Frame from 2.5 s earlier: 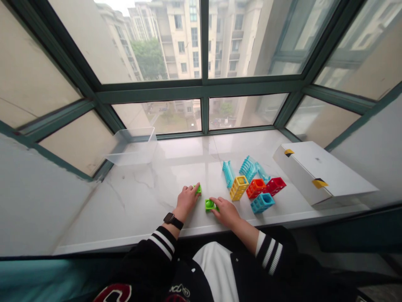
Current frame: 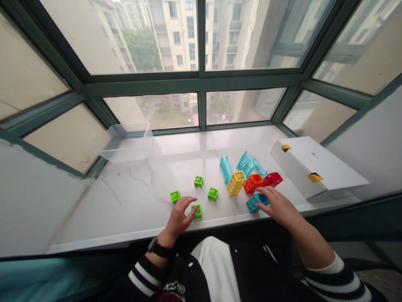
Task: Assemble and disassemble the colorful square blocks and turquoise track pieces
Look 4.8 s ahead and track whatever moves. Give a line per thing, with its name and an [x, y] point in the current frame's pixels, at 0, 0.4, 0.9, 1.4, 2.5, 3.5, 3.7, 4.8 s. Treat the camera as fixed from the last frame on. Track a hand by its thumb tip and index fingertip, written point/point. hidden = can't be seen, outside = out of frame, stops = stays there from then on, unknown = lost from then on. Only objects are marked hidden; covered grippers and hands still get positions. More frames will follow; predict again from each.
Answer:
blue square block: [252, 205] [202, 206] [184, 190] hidden [184, 180] stops
blue square block: [258, 201] [213, 204] [190, 189] [197, 194] stops
blue square block: [264, 198] [225, 202] [215, 196] [215, 205] stops
yellow square block: [232, 191] [232, 191] [232, 191] [232, 191] [232, 191] [199, 194] [188, 196] [189, 188]
yellow square block: [234, 187] [234, 187] [234, 187] [234, 187] [234, 187] [209, 192] [202, 196] [209, 191]
yellow square block: [237, 182] [237, 182] [237, 182] [237, 182] [237, 182] [221, 191] [211, 196] [218, 193]
yellow square block: [240, 176] [240, 176] [240, 176] [240, 176] [240, 176] [228, 191] hidden hidden
left hand: [195, 207]/[197, 200] [205, 214]/[204, 197] [188, 193]/[186, 184] [193, 198]/[196, 191] [182, 170]/[182, 168] [207, 200]/[204, 188] [192, 199]/[189, 189] [186, 204]/[184, 198]
right hand: [258, 202]/[255, 192] [225, 212]/[223, 197] [215, 203]/[218, 193] [214, 210]/[217, 201] [228, 198]/[226, 196] [221, 197]/[219, 185] [210, 202]/[205, 192] [215, 198]/[213, 188]

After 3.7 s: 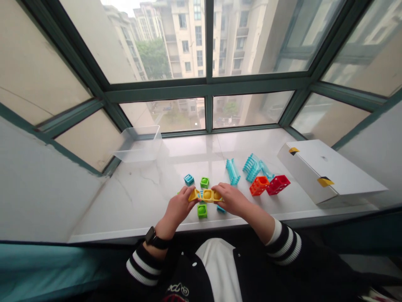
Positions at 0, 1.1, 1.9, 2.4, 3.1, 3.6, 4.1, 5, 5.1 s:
yellow square block: [194, 195] [193, 183] stops
yellow square block: [207, 195] [215, 191] [183, 200] [164, 196] [170, 198] stops
yellow square block: [217, 195] [224, 193] [188, 199] [182, 212] stops
orange square block: [254, 191] [254, 191] [254, 191] [254, 191] [235, 187] [184, 195] [185, 193] [186, 190] [185, 189]
orange square block: [257, 188] [257, 188] [257, 188] [257, 188] [243, 184] [189, 193] [193, 199] [191, 197] [191, 197]
orange square block: [260, 185] [260, 185] [260, 185] [260, 185] [251, 181] [218, 188] [210, 201] stops
left hand: [198, 198]/[195, 188] [192, 203]/[190, 197] [185, 202]/[187, 193] [163, 200]/[164, 191] [183, 195]/[181, 184] [188, 196]/[187, 187] [194, 202]/[197, 193] [185, 178]/[183, 174] [184, 182]/[182, 176]
right hand: [215, 202]/[211, 192] [221, 198]/[219, 189] [214, 183]/[212, 175] [218, 181]/[216, 173] [251, 186]/[250, 176] [218, 192]/[218, 183] [212, 207]/[208, 195] [212, 205]/[211, 191] [211, 203]/[211, 189]

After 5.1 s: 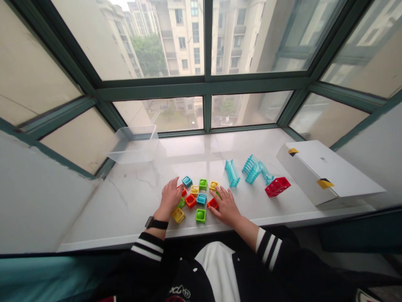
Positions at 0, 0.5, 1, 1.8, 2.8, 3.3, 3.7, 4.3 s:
green square block: [182, 203] [175, 197] stops
green square block: [218, 195] [205, 187] stops
yellow square block: [178, 216] [176, 216] [174, 215] [169, 211] stops
yellow square block: [214, 186] [205, 181] stops
orange square block: [183, 192] [178, 188] stops
orange square block: [190, 201] [190, 201] [184, 196] stops
orange square block: [213, 204] [205, 196] [204, 195] [204, 195] [204, 195] [204, 195] [204, 195] hidden
red square block: [270, 190] [270, 190] [270, 190] [206, 211] [166, 204] [173, 204] [178, 205] hidden
red square block: [277, 187] [277, 187] [277, 187] [215, 206] [172, 199] [180, 203] [186, 203] [195, 203]
red square block: [284, 184] [284, 184] [284, 184] [225, 201] [201, 207] stops
left hand: [182, 185]/[180, 178] [181, 193]/[177, 186] [185, 197]/[185, 187] [203, 218]/[200, 200] [171, 203]/[169, 194] [180, 206]/[179, 201] [179, 212]/[178, 200] [195, 207]/[197, 196]
right hand: [211, 207]/[210, 191] [201, 199]/[202, 186] [245, 177]/[244, 172] [219, 210]/[219, 195] [206, 211]/[200, 201] [213, 211]/[207, 203] [213, 212]/[207, 204] [201, 209]/[196, 193]

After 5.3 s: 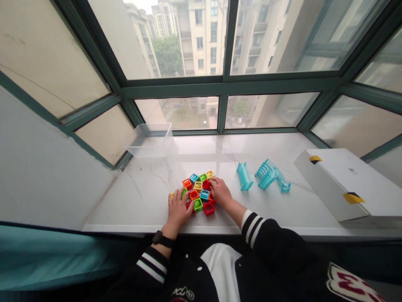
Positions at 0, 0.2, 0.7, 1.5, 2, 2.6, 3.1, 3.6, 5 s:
green square block: [203, 178] [203, 178] [205, 179] [204, 181] [195, 181] [192, 180] [172, 184] [172, 184] [167, 183]
green square block: [184, 192] [184, 192] [185, 192] [190, 193] [177, 190] [174, 189] [154, 194] [153, 195] [148, 193]
green square block: [198, 205] [198, 205] [198, 206] [197, 207] [187, 206] [177, 205] [155, 211] hidden [150, 210]
green square block: hidden hidden hidden [216, 190] [202, 190] [199, 188] [181, 193] [180, 192] [174, 192]
blue square block: [194, 178] [194, 178] [194, 178] [194, 180] [187, 180] [184, 179] [164, 184] [165, 184] [159, 184]
blue square block: [205, 195] [205, 195] [205, 196] [205, 198] hidden hidden hidden hidden [162, 200]
blue square block: hidden hidden hidden hidden hidden [206, 197] [187, 202] [186, 201] [180, 201]
yellow square block: [198, 185] [198, 185] [198, 185] [197, 188] [186, 189] [182, 188] [162, 193] hidden [157, 192]
yellow square block: [172, 196] [172, 196] [174, 195] [171, 191] [169, 188] [166, 188] [146, 194] [146, 194] [139, 193]
yellow square block: hidden hidden hidden hidden [166, 197] [164, 196] [143, 204] [142, 202] [136, 202]
yellow square block: [210, 175] [211, 175] [211, 176] [211, 182] [202, 181] [199, 180] [181, 184] [180, 185] [175, 184]
orange square block: [187, 183] [187, 183] [187, 183] [187, 182] [178, 180] [176, 180] [156, 186] [157, 185] [151, 184]
orange square block: [194, 195] [194, 195] [195, 196] [196, 197] hidden hidden hidden hidden [153, 201]
orange square block: hidden hidden hidden [214, 200] [201, 199] [199, 199] [178, 202] [178, 201] [171, 201]
red square block: [189, 205] [189, 205] [189, 205] [179, 205] [173, 205] [169, 204] [148, 212] [147, 212] [141, 210]
red square block: [207, 185] [207, 185] [207, 186] [205, 189] [194, 188] hidden hidden hidden [165, 192]
left hand: [192, 201]/[190, 192] [193, 201]/[191, 192] [193, 201]/[192, 192] [196, 199]/[194, 187] [202, 204]/[200, 191] [206, 201]/[202, 188] [184, 203]/[177, 191] [177, 196]/[171, 187] [218, 195]/[217, 189]
right hand: [211, 186]/[208, 182] [208, 188]/[207, 179] [206, 188]/[208, 176] [215, 194]/[213, 185] [203, 192]/[202, 185] [247, 187]/[243, 184] [263, 198]/[259, 193] [262, 198]/[259, 192] [239, 187]/[239, 171]

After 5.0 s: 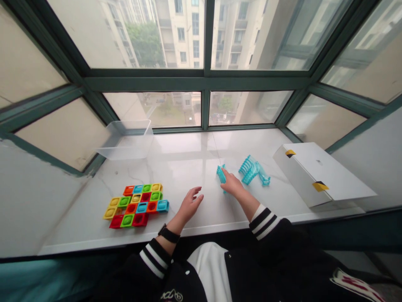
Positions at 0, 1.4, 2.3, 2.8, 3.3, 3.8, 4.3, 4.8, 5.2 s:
straight turquoise track piece: [223, 177] [207, 205] stops
curved turquoise track piece: [248, 169] [248, 169] [244, 172] [227, 176] [194, 203] [187, 210] [182, 209] [180, 199] [187, 189]
curved turquoise track piece: [251, 174] [251, 174] [249, 174] [235, 175] [202, 205] [199, 201] [196, 204] stops
left hand: [203, 195]/[202, 189] [196, 189]/[197, 191] [235, 161]/[241, 166] [223, 165]/[230, 170] [190, 187]/[197, 191] [188, 191]/[191, 198] [187, 191]/[187, 197] [180, 184]/[184, 190] [185, 179]/[189, 184]
right hand: [224, 185]/[223, 168] [210, 200]/[208, 184] [251, 158]/[251, 159] [227, 169]/[225, 169] [192, 193]/[192, 194] [200, 198]/[199, 192] [206, 196]/[201, 185] [203, 201]/[197, 189] [206, 201]/[200, 187]

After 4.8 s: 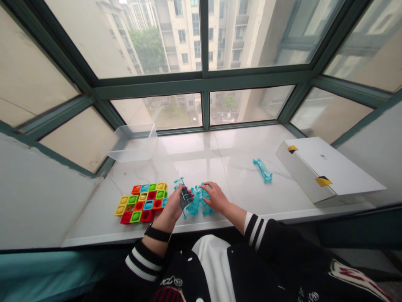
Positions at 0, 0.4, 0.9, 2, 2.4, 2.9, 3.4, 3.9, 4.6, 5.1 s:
curved turquoise track piece: [183, 196] [189, 186] [191, 184] [187, 192] [194, 188] [198, 188] [196, 189] [188, 191] [185, 186] [186, 185]
wavy turquoise track piece: [263, 171] [263, 171] [263, 171] [263, 171] [263, 171] [260, 167] [222, 184] [208, 190] [204, 187] [205, 184]
left hand: [183, 183]/[187, 188] [187, 177]/[191, 182] [196, 180]/[192, 179] [184, 197]/[185, 192] [193, 192]/[193, 185] [197, 194]/[195, 187] [190, 190]/[192, 188] [182, 187]/[183, 186] [182, 187]/[182, 182] [183, 185]/[182, 180]
right hand: [206, 198]/[199, 187] [208, 198]/[201, 184] [206, 191]/[201, 187] [208, 190]/[202, 185] [204, 192]/[200, 185] [257, 171]/[262, 165] [225, 189]/[223, 186] [215, 194]/[208, 189] [211, 191]/[207, 186] [213, 187]/[208, 181]

